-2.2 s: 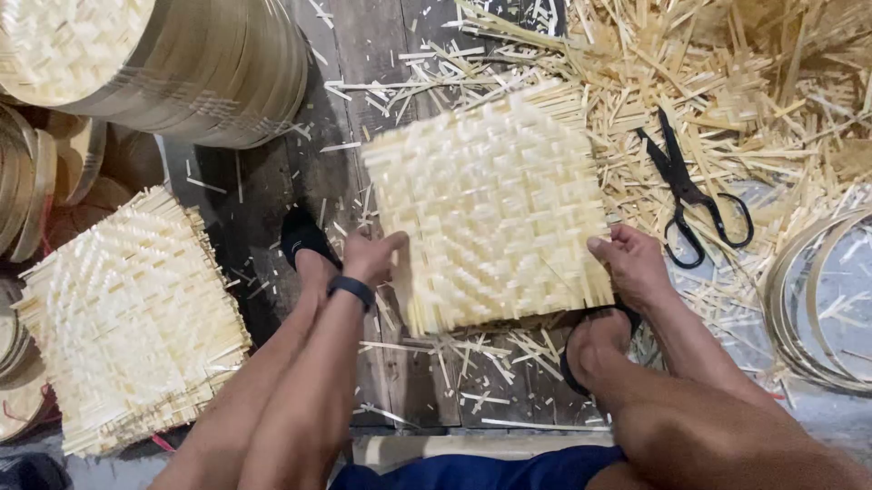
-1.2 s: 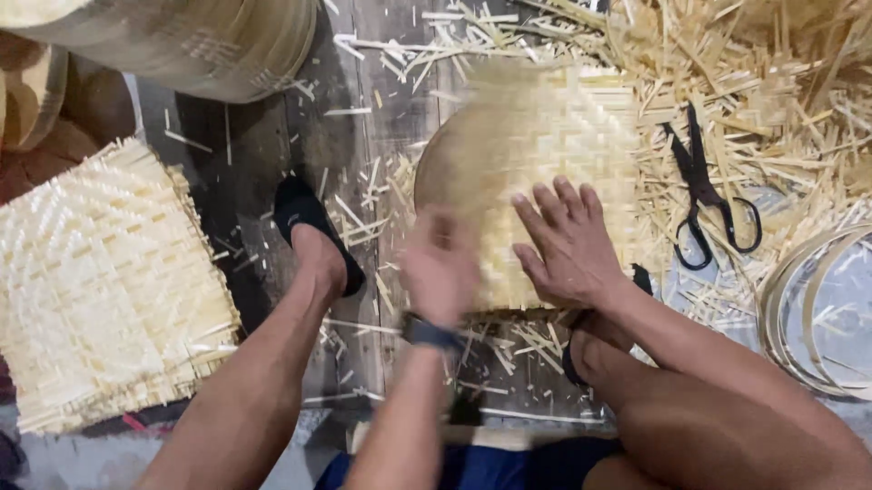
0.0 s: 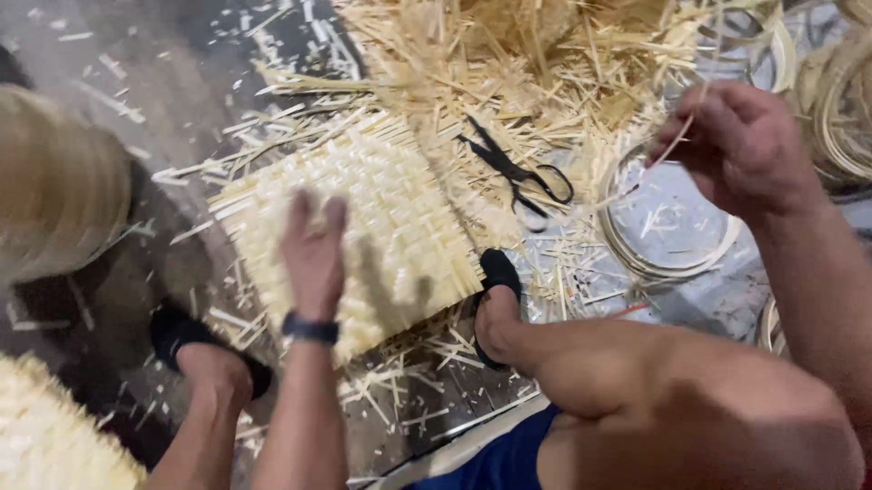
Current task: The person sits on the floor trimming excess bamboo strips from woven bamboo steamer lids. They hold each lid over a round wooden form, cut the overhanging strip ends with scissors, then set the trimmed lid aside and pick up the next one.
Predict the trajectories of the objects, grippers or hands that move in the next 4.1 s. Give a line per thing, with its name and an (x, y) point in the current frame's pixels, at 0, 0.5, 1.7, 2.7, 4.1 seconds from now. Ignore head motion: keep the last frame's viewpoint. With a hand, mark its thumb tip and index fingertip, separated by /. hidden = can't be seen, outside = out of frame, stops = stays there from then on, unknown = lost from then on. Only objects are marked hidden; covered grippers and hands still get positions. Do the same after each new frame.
thin bamboo hoop: (620, 122) (412, 195) (468, 338) (356, 254) (343, 239)
left hand: (339, 201)/(298, 190) (244, 195)/(274, 220) (281, 257)/(356, 304) (213, 211)/(242, 231) (284, 285)/(270, 284)
right hand: (683, 108)/(667, 131) (500, 26)/(478, 39) (366, 282)/(382, 258) (423, 112)/(410, 131) (421, 190)/(421, 177)

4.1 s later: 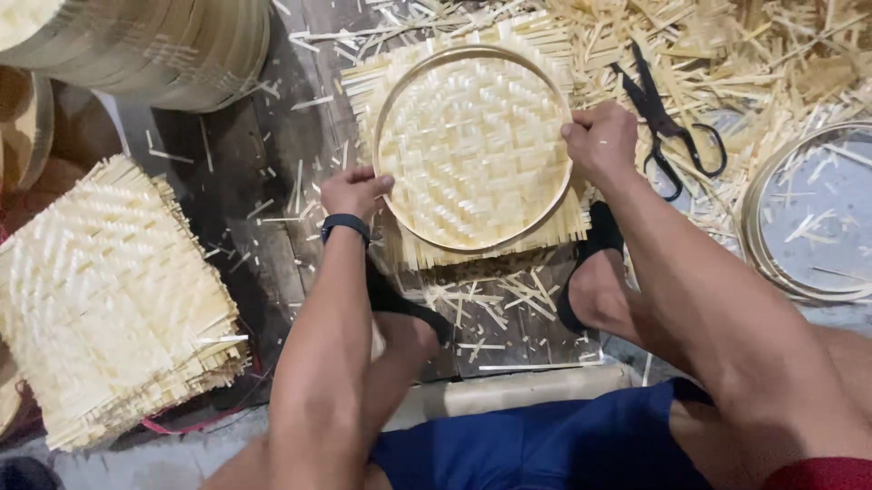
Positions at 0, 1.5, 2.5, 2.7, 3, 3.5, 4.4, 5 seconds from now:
woven bamboo mat: (471, 147) (495, 129) (474, 180) (465, 161) (465, 161) (492, 97) (500, 149) (501, 143)
thin bamboo hoop: (473, 148) (494, 137) (474, 184) (465, 167) (465, 167) (493, 110) (500, 149) (501, 145)
round wooden form: hidden hidden hidden hidden hidden (496, 130) (499, 152) (501, 146)
black scissors: (662, 122) (662, 122) (662, 122) (662, 122) (662, 122) (662, 122) (640, 152) (636, 160)
left hand: (390, 177)/(376, 171) (456, 59)/(457, 55) (392, 107)/(392, 135) (321, 138)/(321, 141) (348, 142)/(357, 167) (331, 126)/(361, 106) (526, 125)/(445, 114) (543, 178)/(508, 106)
right hand: (567, 125)/(573, 111) (463, 180)/(458, 146) (543, 74)/(548, 100) (642, 34)/(664, 61) (640, 158)/(645, 164) (636, 104)/(589, 122) (647, 188)/(674, 174) (649, 203)/(674, 177)

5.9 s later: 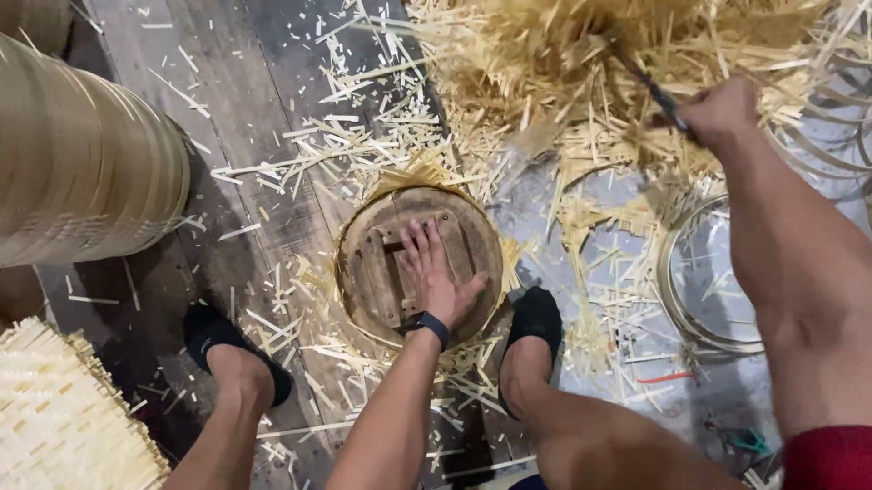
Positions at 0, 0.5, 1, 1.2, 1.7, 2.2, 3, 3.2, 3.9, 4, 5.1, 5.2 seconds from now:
round wooden form: (421, 265) (421, 265) (429, 271) (428, 268) (420, 275) (439, 270) (424, 273) stops
black scissors: (661, 98) (536, 233) (528, 230) (535, 241) (585, 214) (580, 251) (513, 207) (505, 202) (516, 205) (491, 200) (524, 234) (528, 230)
left hand: (482, 277)/(427, 219) (488, 293)/(445, 225) (489, 298)/(449, 228) (487, 297)/(448, 227) (487, 259)/(441, 222) (481, 171)/(400, 129) (456, 307)/(459, 247) (448, 314)/(461, 256) (487, 281)/(430, 245) (487, 285)/(439, 242) (465, 332)/(455, 276) (467, 298)/(444, 267)
right hand: (660, 110)/(685, 123) (547, 263)/(581, 242) (546, 261)/(569, 234) (541, 268)/(578, 271) (583, 253)/(594, 267) (586, 293)/(592, 299) (533, 231)/(566, 212) (528, 222)/(556, 213) (538, 234)/(569, 216) (515, 227)/(548, 202) (542, 261)/(573, 255) (554, 258)/(572, 248)

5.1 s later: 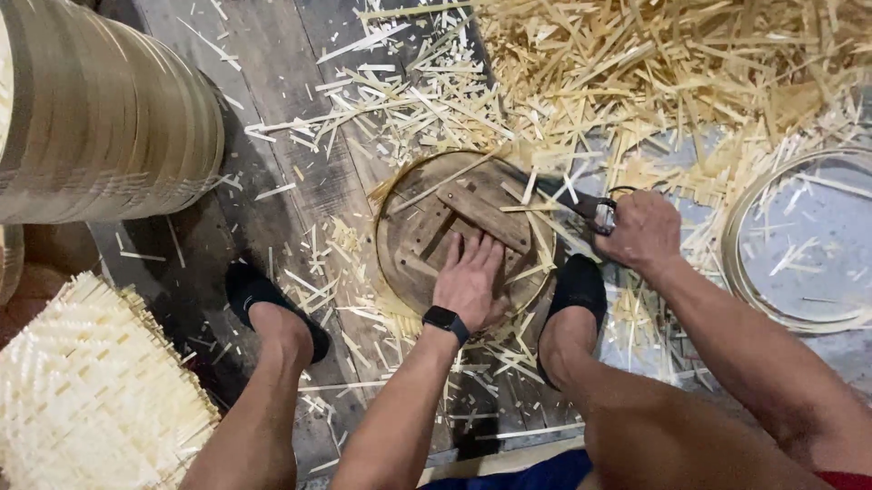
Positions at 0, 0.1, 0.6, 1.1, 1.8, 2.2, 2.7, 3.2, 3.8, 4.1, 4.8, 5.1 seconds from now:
woven bamboo mat: (465, 240) (465, 238) (464, 242) (465, 245) (465, 250) (463, 247) (463, 244) (474, 253) (471, 249) (478, 251) (476, 261) (477, 260)
thin bamboo hoop: (465, 240) (465, 238) (464, 242) (465, 245) (465, 250) (463, 247) (463, 244) (474, 253) (471, 249) (478, 251) (476, 261) (477, 260)
round wooden form: (465, 240) (465, 238) (464, 243) (465, 247) (465, 250) (463, 247) (463, 244) (474, 253) (471, 249) (478, 251) (476, 261) (477, 260)
black scissors: (575, 201) (579, 197) (556, 177) (553, 171) (555, 172) (567, 175) (574, 176) (572, 192) (572, 203) (545, 190) (539, 182) (638, 153)
left hand: (503, 300)/(495, 243) (507, 267)/(484, 233) (518, 234)/(441, 193) (521, 267)/(471, 199) (497, 306)/(503, 227) (507, 269)/(448, 226) (508, 283)/(480, 227) (495, 313)/(497, 248) (498, 309)/(496, 242) (471, 271)/(393, 267) (448, 284)/(399, 233) (447, 252)/(402, 208)
right hand: (593, 231)/(629, 227) (607, 228)/(629, 218) (583, 202)/(613, 189) (589, 194)/(613, 189) (592, 195)/(614, 169) (607, 204)/(629, 183) (610, 209)/(632, 195) (604, 209)/(626, 196) (596, 229)/(623, 222) (571, 215)/(609, 190) (575, 201)/(604, 191) (653, 195)/(676, 185)

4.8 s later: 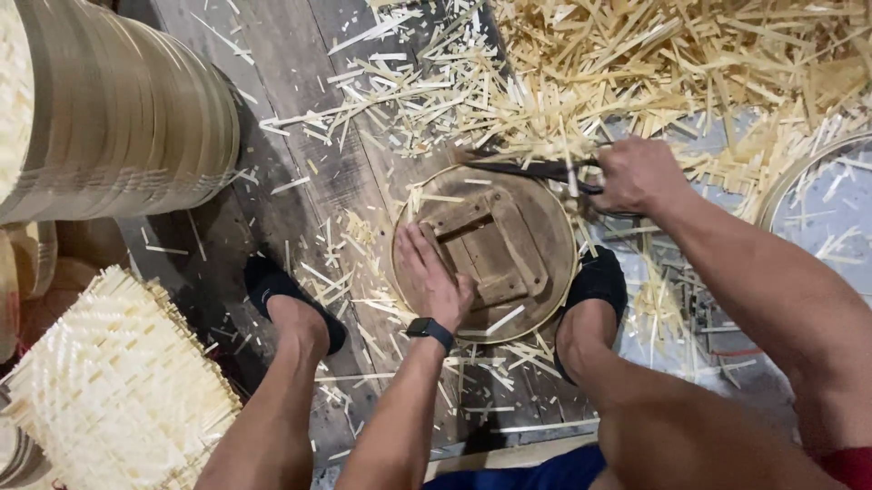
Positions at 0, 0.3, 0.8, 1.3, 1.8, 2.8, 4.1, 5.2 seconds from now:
woven bamboo mat: (485, 252) (486, 250) (497, 255) (485, 254) (477, 229) (414, 204) (448, 214) outside
thin bamboo hoop: (485, 252) (486, 250) (497, 255) (485, 254) (477, 229) (420, 203) (448, 213) outside
round wooden form: (485, 252) (486, 251) (496, 259) (483, 255) (478, 228) (459, 203) hidden (432, 224)
black scissors: (552, 170) (657, 137) (644, 144) stops
left hand: (457, 275)/(407, 224) (456, 243)/(410, 199) (523, 171)/(499, 177) (407, 205)/(402, 217) (400, 242)/(395, 244) (429, 278)/(376, 232) (558, 277)/(529, 221) outside
right hand: (589, 189)/(620, 178) (673, 181)/(699, 170) (569, 237)/(577, 242) (570, 250)/(580, 245) (565, 229)/(568, 227) (468, 179)/(453, 185) (618, 270)/(618, 285) (566, 267)/(568, 262)

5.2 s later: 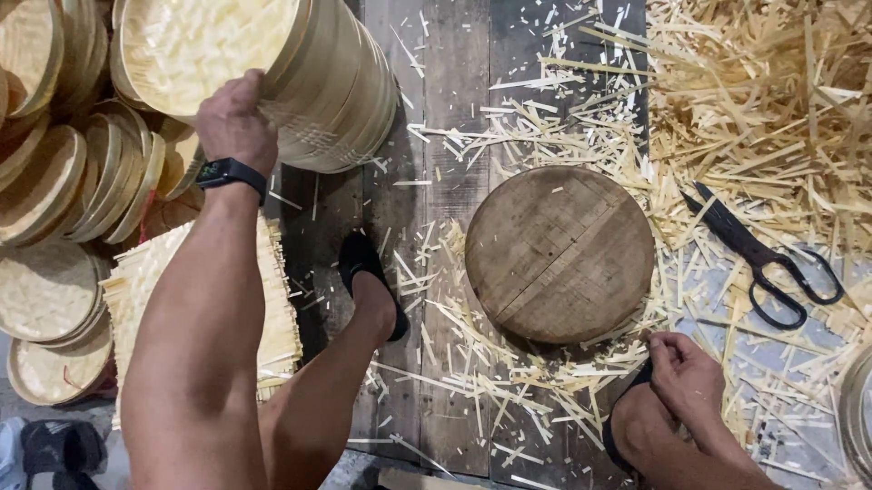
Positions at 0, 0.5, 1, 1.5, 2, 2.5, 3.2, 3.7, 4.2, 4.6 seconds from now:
woven bamboo mat: (211, 38) (223, 60) (223, 60) (223, 60) (223, 60) (223, 60) (223, 60) hidden hidden hidden
thin bamboo hoop: (211, 38) (223, 60) (223, 60) (223, 60) (223, 60) (223, 60) (223, 60) hidden hidden hidden
woven bamboo mat: (198, 316) (198, 316) (212, 305) (185, 298) (356, 279) (585, 252) (569, 245) (554, 243) (554, 240) (554, 233)
left hand: (246, 106)/(260, 73) (259, 98)/(233, 63) (253, 291)/(238, 286) (314, 302)/(283, 296) (383, 246)/(383, 229) (545, 378)/(535, 312) (491, 269)/(486, 270) (475, 263)/(461, 256) (475, 262)/(457, 253) (472, 257)/(450, 242)
right hand: (653, 343)/(655, 339) (657, 338)/(659, 336) (657, 337)/(661, 336) (656, 335)/(658, 334) (667, 319)/(670, 318) (664, 282)/(671, 277) (565, 305)/(571, 263) (559, 305)/(561, 263) outside outside

